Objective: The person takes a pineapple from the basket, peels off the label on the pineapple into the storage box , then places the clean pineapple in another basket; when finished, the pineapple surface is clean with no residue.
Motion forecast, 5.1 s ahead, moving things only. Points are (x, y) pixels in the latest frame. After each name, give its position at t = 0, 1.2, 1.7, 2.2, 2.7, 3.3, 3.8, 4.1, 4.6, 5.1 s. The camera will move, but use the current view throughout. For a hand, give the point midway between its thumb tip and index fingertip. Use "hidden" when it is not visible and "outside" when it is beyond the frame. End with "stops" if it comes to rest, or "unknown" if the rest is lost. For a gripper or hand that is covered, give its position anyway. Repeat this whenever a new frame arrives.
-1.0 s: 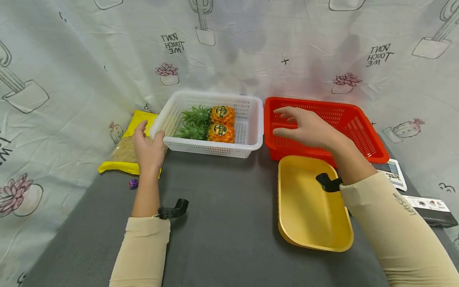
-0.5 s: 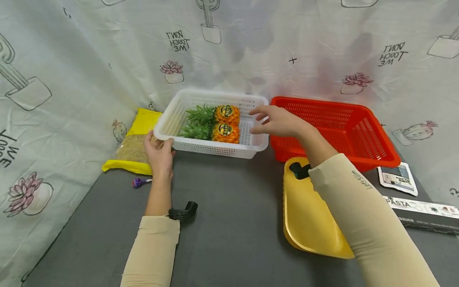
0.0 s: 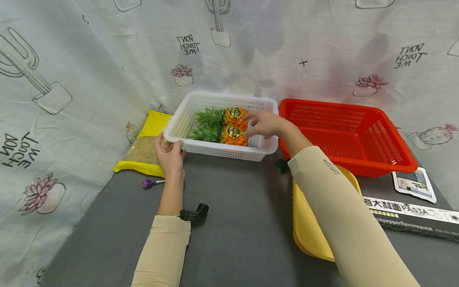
artificial pineapple: (229, 136) (227, 135) (228, 134) (233, 126) (231, 136) (238, 169) (242, 178) (244, 181) stops
round black and yellow label: (234, 132) (233, 132) (235, 130) (241, 117) (241, 125) (246, 159) (249, 170) (251, 172) stops
left hand: (168, 135) (168, 136) (168, 136) (168, 135) (168, 136) (168, 136) (168, 135) (167, 135) (188, 127) (228, 153)
right hand: (241, 127) (233, 133) (235, 134) (241, 122) (241, 132) (247, 166) (249, 175) (250, 179) stops

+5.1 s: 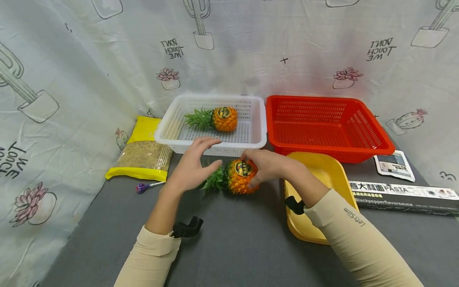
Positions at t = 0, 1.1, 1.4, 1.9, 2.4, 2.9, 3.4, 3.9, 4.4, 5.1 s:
round black and yellow label: (243, 168) (242, 170) (242, 172) (243, 173) (243, 169) (250, 164) (275, 159) (291, 170) (298, 178) (296, 184)
left hand: (218, 151) (234, 173) stops
right hand: (243, 175) (241, 167) (242, 168) (242, 166) (241, 163) (249, 157) (276, 152) (292, 163) (297, 172) (296, 178)

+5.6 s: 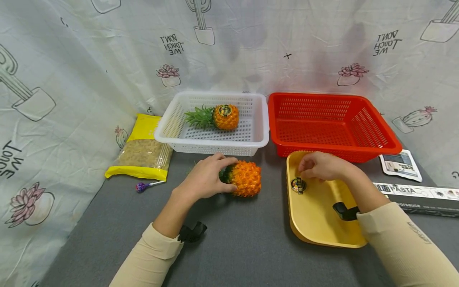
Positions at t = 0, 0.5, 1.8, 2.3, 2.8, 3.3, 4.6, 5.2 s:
artificial pineapple: (240, 179) (240, 178) (240, 177) (238, 176) (240, 183) (249, 188) (312, 151) (323, 118)
left hand: (235, 175) (235, 176) (236, 174) (235, 173) (234, 166) (221, 148) (218, 144) (218, 145)
right hand: (300, 176) (290, 164) (243, 172) (238, 176) (241, 180) (252, 185) (320, 148) (331, 115)

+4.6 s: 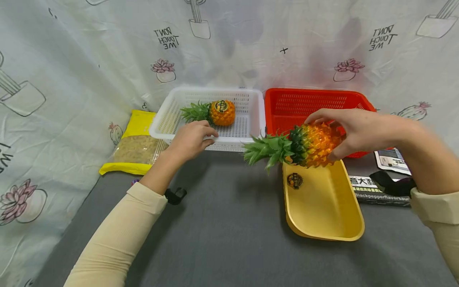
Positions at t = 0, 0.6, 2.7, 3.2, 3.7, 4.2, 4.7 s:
artificial pineapple: (308, 146) (319, 113) (320, 122) (317, 121) stops
right hand: (317, 143) (328, 111) (332, 115) unknown

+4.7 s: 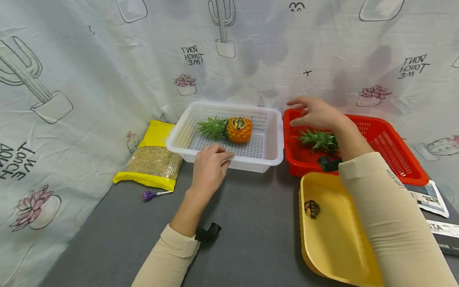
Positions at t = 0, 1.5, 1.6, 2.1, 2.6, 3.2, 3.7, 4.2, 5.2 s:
artificial pineapple: (235, 130) (235, 130) (235, 129) (234, 129) (233, 128) (235, 129) (238, 120) (249, 113) (283, 142)
round black and yellow label: (239, 124) (239, 124) (240, 123) (239, 121) (239, 121) (242, 121) (245, 110) (256, 103) (297, 130)
right hand: (287, 113) (243, 121) (243, 124) (241, 126) (241, 125) (243, 126) (247, 115) (257, 108) (295, 138)

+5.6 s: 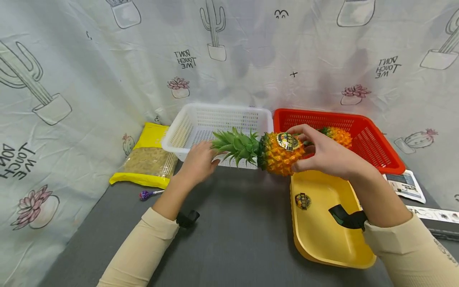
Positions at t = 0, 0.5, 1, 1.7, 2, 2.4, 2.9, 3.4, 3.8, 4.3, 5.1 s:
artificial pineapple: (275, 153) (275, 179) (258, 185) (245, 187) (244, 188) (240, 189) stops
round black and yellow label: (288, 141) (285, 168) (265, 175) (249, 177) (246, 177) (243, 180) (244, 181) (244, 182) (243, 182) (243, 181) (255, 179)
left hand: (219, 156) (220, 155) (226, 158) (243, 185) (240, 186) stops
right hand: (288, 150) (288, 176) (269, 182) (252, 186) (250, 186) (245, 181) (244, 178) (243, 178) (242, 176) (243, 174) (257, 171)

